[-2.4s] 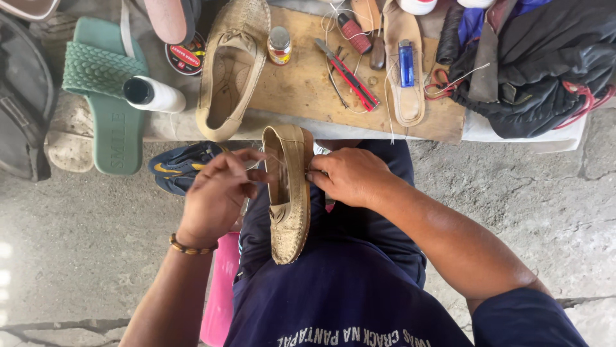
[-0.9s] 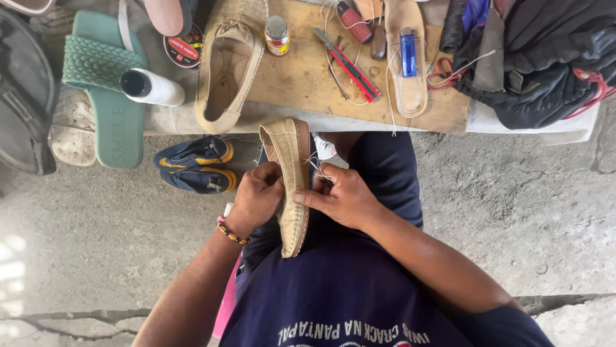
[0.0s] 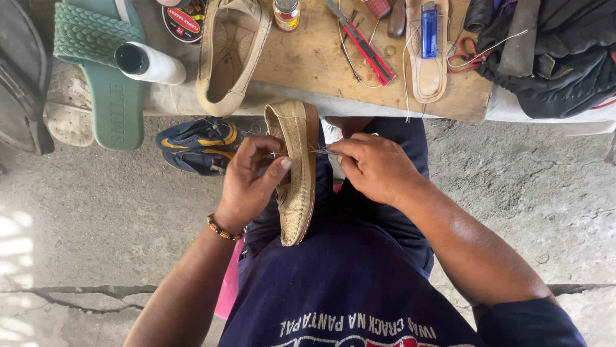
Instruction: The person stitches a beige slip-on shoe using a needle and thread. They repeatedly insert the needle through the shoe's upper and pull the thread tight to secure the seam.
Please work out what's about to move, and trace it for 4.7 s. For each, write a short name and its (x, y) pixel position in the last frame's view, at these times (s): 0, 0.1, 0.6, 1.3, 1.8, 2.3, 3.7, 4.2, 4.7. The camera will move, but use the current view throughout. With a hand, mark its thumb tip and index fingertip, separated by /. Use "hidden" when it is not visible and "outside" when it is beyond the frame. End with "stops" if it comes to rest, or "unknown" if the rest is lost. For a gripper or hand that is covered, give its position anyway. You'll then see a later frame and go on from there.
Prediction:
wooden-handled stitching awl needle: (325, 152) (327, 156) (331, 154) (332, 149) (330, 156) (328, 155) (354, 144) (371, 178) (320, 158)
white stitching thread: (277, 154) (317, 153) (318, 150) (319, 146) (315, 153) (315, 151) (324, 145) (327, 155) (311, 150)
left hand: (285, 161)/(277, 149) (293, 165)/(284, 153) (306, 165)/(300, 158) (307, 165)/(300, 155) (307, 165)/(300, 155) (308, 165)/(301, 155) (269, 164)/(262, 170) (280, 162)/(288, 150) (264, 143)/(242, 152)
right hand: (340, 156)/(331, 150) (340, 160)/(328, 152) (337, 157)/(327, 151) (338, 150)/(328, 144) (340, 156)/(331, 154) (334, 158)/(322, 151) (342, 151)/(339, 126) (369, 138)/(369, 164) (295, 167)/(320, 165)

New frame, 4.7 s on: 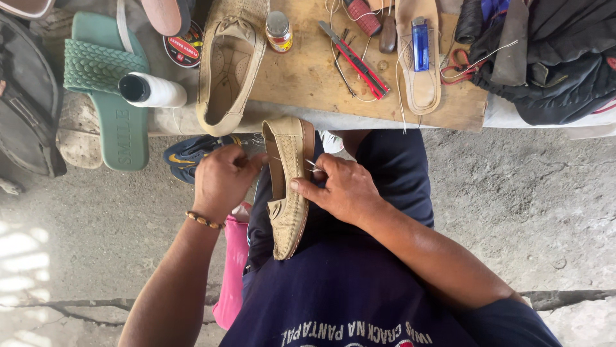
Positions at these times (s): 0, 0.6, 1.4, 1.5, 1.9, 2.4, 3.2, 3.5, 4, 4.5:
wooden-handled stitching awl needle: (319, 171) (361, 199) (337, 191) (338, 189) (334, 186) (334, 184) (330, 180) (319, 177) (313, 178) (326, 174)
white stitching thread: (310, 163) (341, 172) (316, 173) (316, 173) (316, 173) (316, 173) (316, 173) (316, 173) (297, 177) (277, 181)
left hand: (265, 158)/(243, 167) (308, 186)/(295, 184) (312, 185)/(305, 177) (311, 189)/(304, 182) (306, 191)/(305, 180) (306, 195)/(304, 178) (306, 194)/(305, 179) (305, 196)/(302, 184) (303, 195)/(301, 175) (260, 189)/(260, 179)
right hand: (295, 181)/(319, 177) (346, 179)/(339, 169) (343, 206)/(331, 182) (346, 204)/(332, 181) (345, 196)/(328, 175) (348, 193)/(331, 176) (352, 190)/(332, 177) (345, 183)/(320, 173) (330, 182)/(309, 173) (337, 178)/(336, 175)

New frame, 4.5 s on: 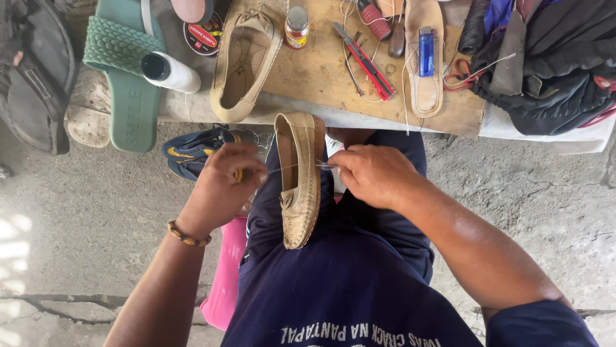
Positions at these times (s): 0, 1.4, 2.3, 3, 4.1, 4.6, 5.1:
wooden-handled stitching awl needle: (329, 167) hidden (333, 158) (335, 168) (365, 179) (318, 164) (375, 177)
white stitching thread: (282, 169) (331, 145) (316, 156) (318, 161) (332, 154) (316, 155) (326, 152)
left hand: (264, 176)/(264, 167) (300, 148)/(293, 166) (227, 158)/(224, 147) (298, 173)/(293, 161) (279, 176)/(283, 166) (260, 155)/(243, 163) (293, 165)/(284, 157)
right hand: (340, 171)/(338, 169) (348, 155)/(354, 166) (339, 162)/(332, 157) (344, 168)/(335, 165) (358, 147)/(360, 173) (301, 177)/(325, 176) (353, 154)/(354, 147)

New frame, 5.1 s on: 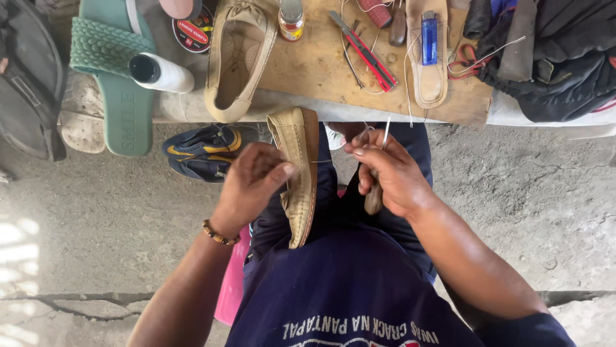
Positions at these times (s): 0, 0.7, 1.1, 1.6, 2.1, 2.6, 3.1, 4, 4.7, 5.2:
wooden-handled stitching awl needle: (378, 173) (335, 178) (337, 179) (324, 173) (315, 173) (326, 170) (324, 170) (365, 186) (326, 174) (325, 169)
white stitching thread: (325, 160) (320, 181) (320, 181) (320, 181) (320, 181) (273, 195) (276, 198) (336, 174) (268, 167) (316, 179)
left hand: (293, 165)/(284, 157) (307, 183)/(305, 170) (306, 183)/(304, 170) (308, 188)/(305, 180) (306, 190)/(301, 177) (265, 186)/(249, 175) (272, 169)/(281, 165) (308, 184)/(298, 152) (219, 155)/(211, 167) (261, 159)/(259, 155)
right hand: (354, 151)/(356, 143) (350, 188)/(331, 169) (351, 186)/(332, 170) (346, 176)/(324, 171) (334, 177)/(316, 170) (337, 173)/(330, 169) (336, 173)/(334, 174) (351, 167)/(351, 167) (315, 187)/(321, 181) (332, 170)/(320, 165)

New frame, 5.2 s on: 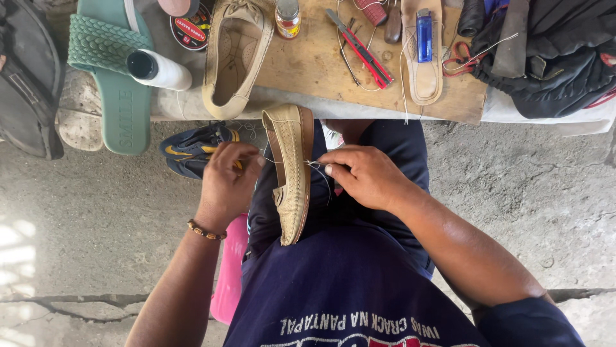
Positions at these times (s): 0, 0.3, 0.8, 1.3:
wooden-handled stitching awl needle: (322, 165) (331, 168) (346, 167) (360, 185)
white stitching thread: (312, 165) (317, 166) (325, 157) (338, 164)
left hand: (259, 155)/(257, 151) (273, 158)/(275, 154) (292, 163)/(286, 180) (245, 164)/(241, 179)
right hand: (329, 165)/(318, 160) (338, 170)/(328, 164) (340, 166)/(336, 152) (351, 168)/(357, 188)

